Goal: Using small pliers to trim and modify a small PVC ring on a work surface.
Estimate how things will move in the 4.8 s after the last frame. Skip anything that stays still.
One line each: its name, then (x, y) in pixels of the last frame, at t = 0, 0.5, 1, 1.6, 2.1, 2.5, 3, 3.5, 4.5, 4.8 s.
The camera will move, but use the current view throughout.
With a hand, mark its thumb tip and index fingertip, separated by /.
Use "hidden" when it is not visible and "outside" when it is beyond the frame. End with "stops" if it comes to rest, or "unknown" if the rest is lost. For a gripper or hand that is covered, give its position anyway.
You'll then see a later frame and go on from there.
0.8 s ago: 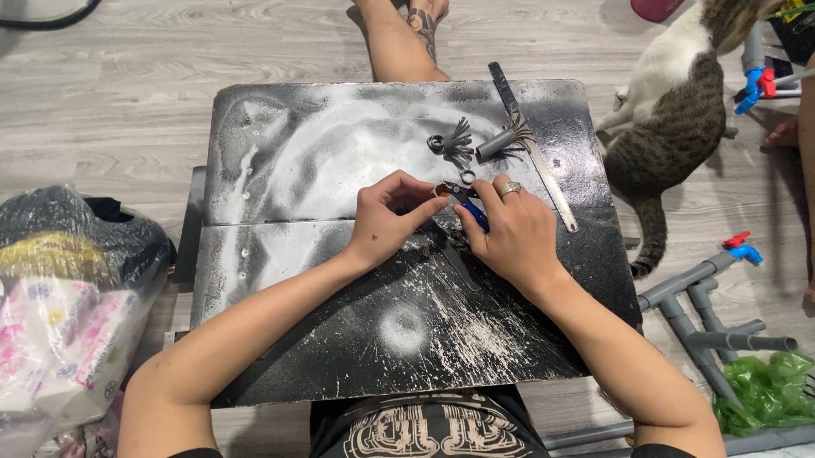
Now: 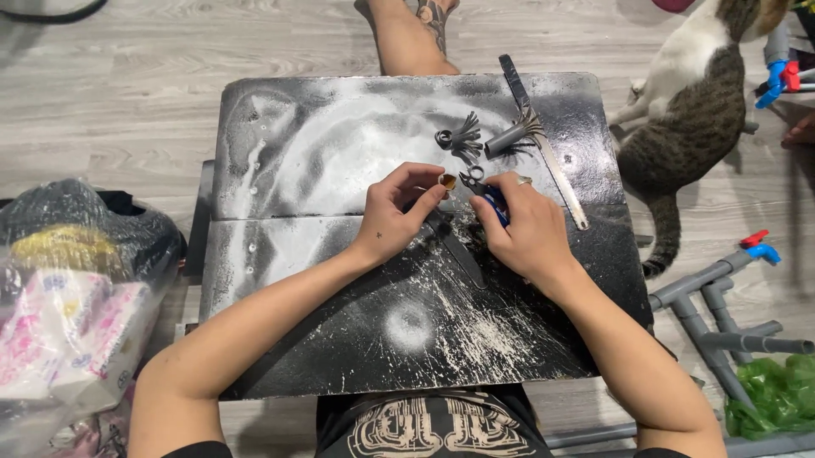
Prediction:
left hand: (444, 186)/(446, 171) (445, 191)/(451, 173) (448, 193)/(444, 183) stops
right hand: (474, 200)/(488, 186) (472, 203)/(484, 188) (469, 202)/(481, 191) (468, 204)/(479, 197) (470, 205)/(474, 207) (470, 202)/(472, 213) (470, 202)/(485, 192) stops

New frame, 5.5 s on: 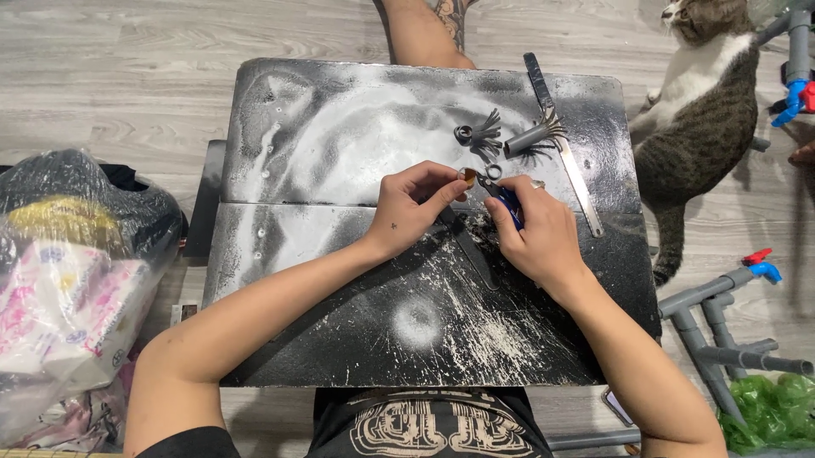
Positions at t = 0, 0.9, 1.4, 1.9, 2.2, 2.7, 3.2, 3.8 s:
blue-handled pliers: (504, 198) (504, 196) (501, 199) (501, 197) (501, 198) (510, 194) (501, 207) (498, 214)
small PVC ring with brown inside: (469, 176) (467, 175) (466, 176) (467, 175) (468, 177) (464, 172) (452, 163) (462, 184)
left hand: (469, 183)/(469, 180) (466, 185)/(464, 183) (466, 186)/(464, 185) (466, 185)/(463, 185) (465, 183)/(461, 185) (463, 179)/(461, 182) (451, 170)/(438, 129) (465, 195)/(460, 169)
right hand: (488, 198)/(498, 188) (487, 199)/(499, 187) (485, 199)/(498, 193) (486, 197)/(499, 196) (486, 198)/(499, 198) (495, 190)/(507, 197) (487, 210)/(506, 194) (496, 215)/(510, 192)

